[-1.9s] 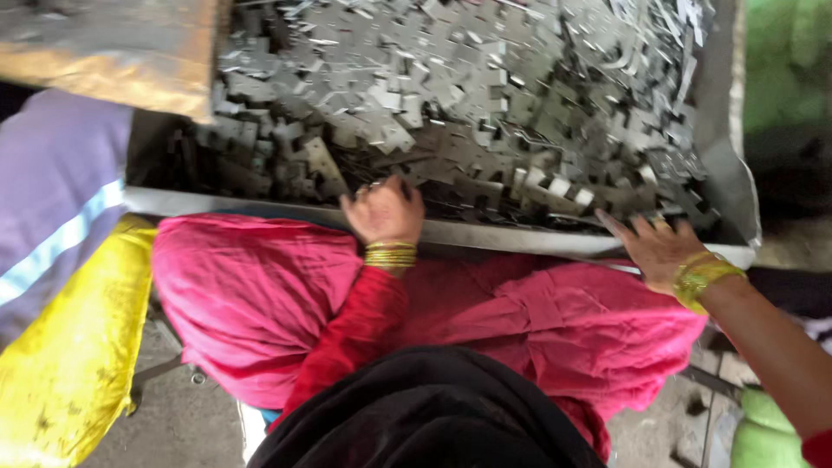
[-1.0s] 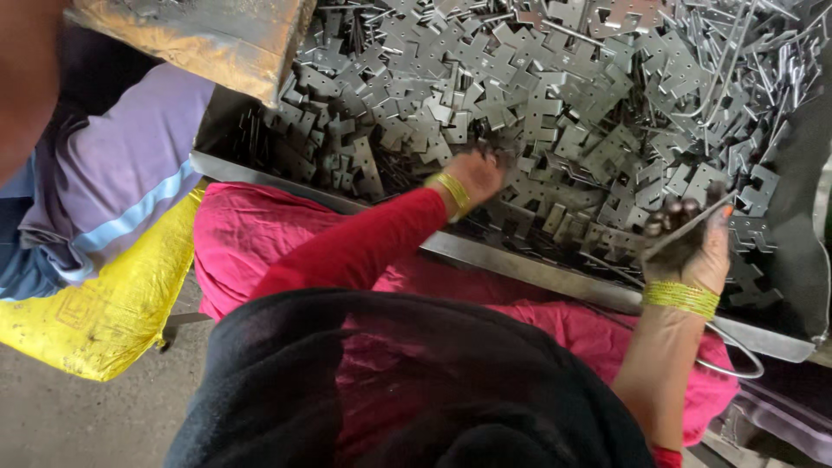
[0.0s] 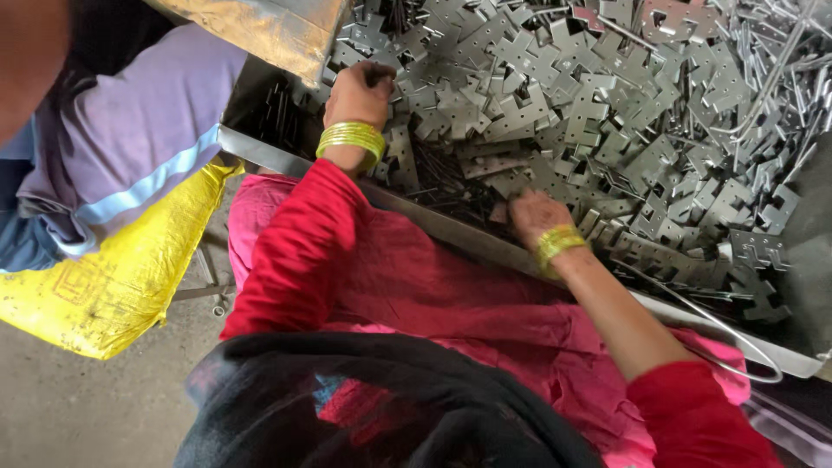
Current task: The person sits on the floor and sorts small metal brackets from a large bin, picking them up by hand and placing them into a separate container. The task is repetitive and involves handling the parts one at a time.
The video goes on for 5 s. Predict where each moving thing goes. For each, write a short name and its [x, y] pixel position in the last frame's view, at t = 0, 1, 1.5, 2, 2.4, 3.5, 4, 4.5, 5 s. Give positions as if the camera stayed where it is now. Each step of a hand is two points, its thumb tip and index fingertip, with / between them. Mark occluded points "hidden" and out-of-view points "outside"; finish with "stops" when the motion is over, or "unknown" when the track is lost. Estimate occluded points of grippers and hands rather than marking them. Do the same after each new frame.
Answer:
notched steel hinge plate: hidden [590, 167] [561, 178] [548, 193] [542, 190] [394, 128] [351, 50] outside outside
notched steel hinge plate: hidden hidden hidden hidden hidden hidden hidden [499, 143] [566, 159]
left hand: [389, 85]/[388, 77] [463, 137]/[480, 122] [441, 85]/[445, 77] [461, 121]/[472, 112] [475, 105]/[482, 92] [369, 127]/[364, 116] outside [382, 92]/[379, 96] [456, 124]/[459, 110]
right hand: [519, 218]/[517, 213] [586, 152]/[589, 159] [542, 180]/[539, 167] [527, 187]/[521, 174] [526, 186]/[519, 173] [505, 117]/[532, 117] [524, 124]/[549, 128] [483, 154]/[486, 150] [540, 167]/[554, 157]

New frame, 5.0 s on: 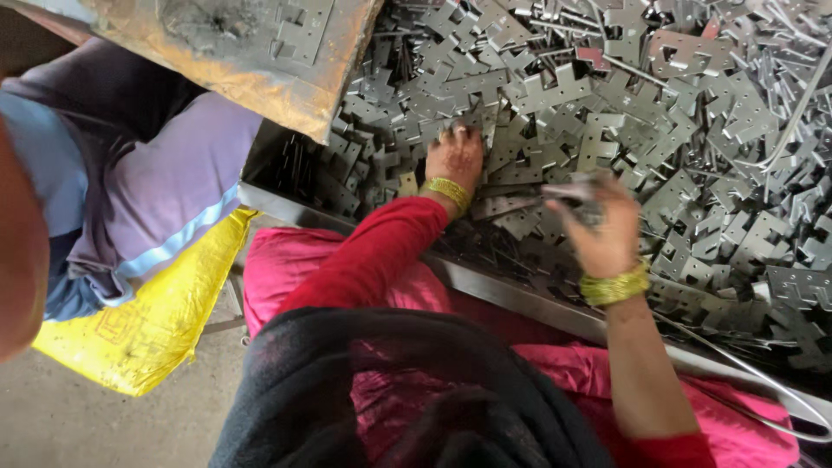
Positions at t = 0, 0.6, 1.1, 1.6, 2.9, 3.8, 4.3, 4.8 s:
notched steel hinge plate: [572, 195] [511, 216] [509, 202] [471, 178] hidden outside hidden hidden
notched steel hinge plate: hidden hidden hidden hidden [533, 133] [625, 244] [558, 241] [519, 211]
left hand: [470, 149]/[472, 135] [440, 159]/[427, 143] [427, 159]/[424, 145] [449, 178]/[446, 165] [251, 12]/outside [553, 191]/[564, 169] [588, 208]/[587, 208] [518, 210]/[508, 191]
right hand: [551, 198]/[566, 187] [521, 203]/[517, 184] [538, 176]/[503, 178] [497, 180]/[491, 173] [508, 149]/[512, 143] [626, 223]/[632, 216] [600, 197]/[568, 187] [594, 165]/[599, 177]

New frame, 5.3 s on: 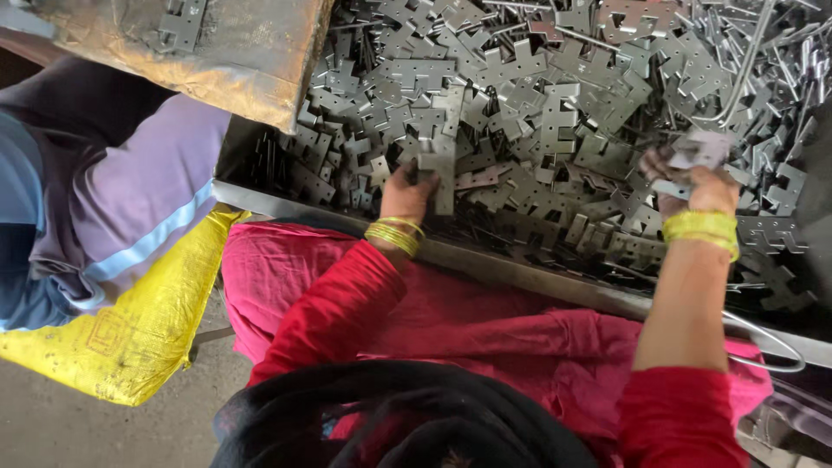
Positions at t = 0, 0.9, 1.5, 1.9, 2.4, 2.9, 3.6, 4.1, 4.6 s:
notched steel hinge plate: [438, 172] [330, 96] [229, 26] stops
notched steel hinge plate: hidden hidden [533, 200] [570, 217] [529, 185] [438, 187] [380, 157] outside [270, 2]
left hand: [438, 176]/[432, 163] outside [445, 164]/[447, 156] [441, 164]/[441, 141] [512, 215]/[498, 186] [430, 197]/[421, 184] [388, 175]/[382, 170] [347, 39]/[310, 16] [431, 129]/[432, 130]
right hand: [693, 167]/[689, 147] [485, 207]/[487, 202] [519, 211]/[530, 199] [567, 199]/[565, 187] [538, 179]/[525, 182] [570, 141]/[538, 132] [478, 197]/[495, 194] [481, 210]/[481, 205] [496, 189]/[503, 181]

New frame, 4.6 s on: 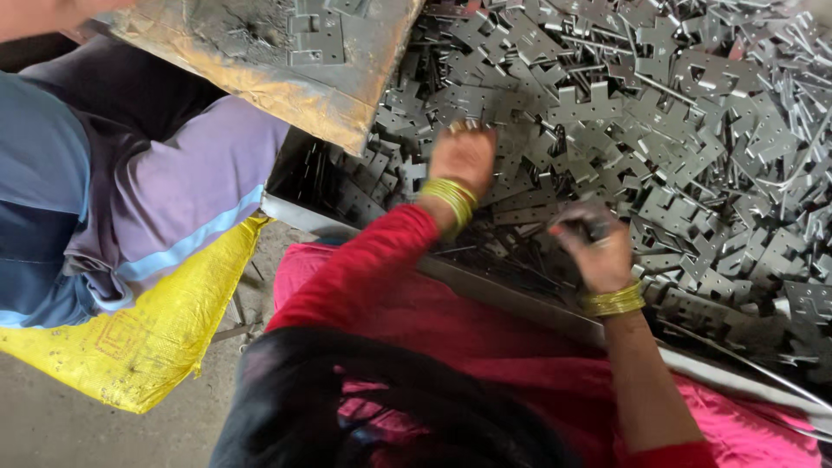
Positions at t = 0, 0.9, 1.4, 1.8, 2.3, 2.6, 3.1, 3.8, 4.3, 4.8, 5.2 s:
notched steel hinge plate: hidden [486, 170] [438, 136] [521, 202] [467, 192] [450, 176] [437, 59] [359, 34] hidden hidden hidden
notched steel hinge plate: hidden hidden hidden hidden hidden hidden [551, 189] [634, 217] [556, 206] hidden hidden
left hand: [478, 151]/[477, 151] [469, 192]/[465, 172] [423, 154]/[418, 140] [489, 197]/[487, 183] [460, 201]/[459, 184] [445, 185]/[440, 170] [421, 97]/[407, 70] [503, 162]/[505, 141] [537, 199]/[525, 182] [408, 138]/[411, 137] [486, 137]/[489, 126]
right hand: [549, 226]/[558, 220] [544, 216]/[537, 211] [502, 186]/[506, 179] [565, 187]/[527, 186] [533, 191]/[543, 200] [539, 215]/[574, 204] [540, 198]/[556, 182] [701, 198]/[677, 180] [615, 173]/[597, 156] [500, 203]/[501, 197] [530, 237]/[539, 217]

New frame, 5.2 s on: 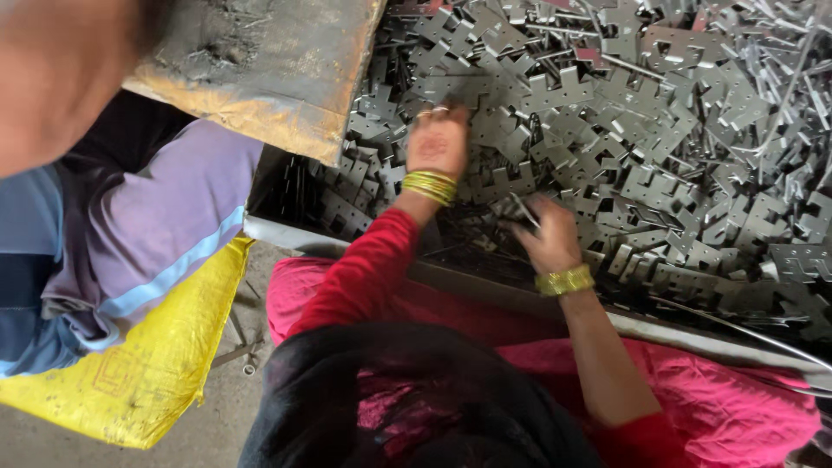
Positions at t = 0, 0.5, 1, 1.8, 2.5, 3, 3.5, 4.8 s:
notched steel hinge plate: [516, 211] [553, 243] [539, 241] [514, 227] [436, 176] [427, 164] [306, 28] [285, 30]
left hand: [459, 131]/[462, 120] [488, 142]/[497, 125] [504, 190]/[507, 177] [486, 203]/[479, 182] [423, 194]/[424, 177] [420, 186]/[419, 169] [302, 45]/[286, 33] [425, 166]/[424, 153]
right hand: [513, 224]/[520, 204] [570, 217]/[563, 209] [557, 221]/[554, 212] [572, 212]/[526, 194] [532, 174]/[541, 180] [606, 163]/[602, 160] [570, 147]/[557, 144] [529, 172]/[515, 165]

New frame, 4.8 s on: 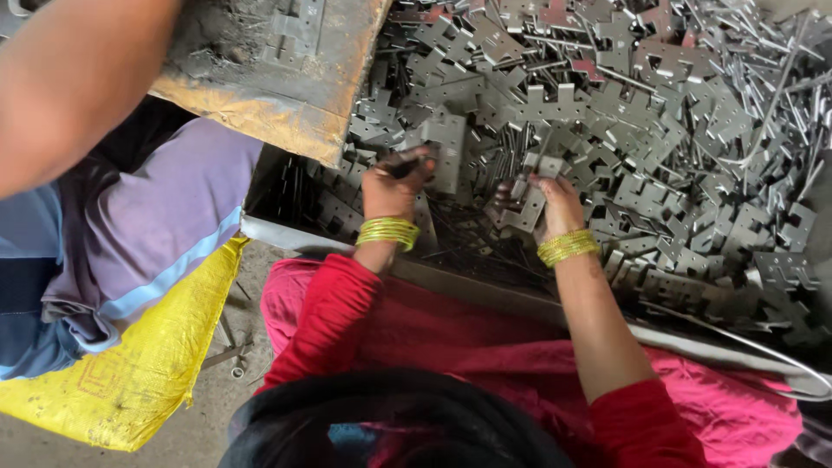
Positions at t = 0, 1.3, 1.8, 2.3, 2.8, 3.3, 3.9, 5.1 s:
notched steel hinge plate: [442, 149] [425, 105] [396, 71] [347, 37] [295, 1] [295, 1] [295, 1] hidden
notched steel hinge plate: hidden hidden hidden hidden [511, 218] [526, 224] [443, 173] [287, 8]
left hand: [431, 166]/[430, 153] [406, 126]/[403, 109] [379, 92]/[375, 74] outside [455, 126]/[456, 109] [473, 157]/[470, 146] [425, 187]/[423, 180] [452, 210]/[457, 197]
right hand: [533, 175]/[519, 168] [514, 212]/[502, 197] [574, 144]/[562, 137] [494, 150]/[492, 138] [511, 167]/[511, 156] [553, 197]/[528, 199] [478, 171]/[494, 159] [579, 196]/[571, 173]

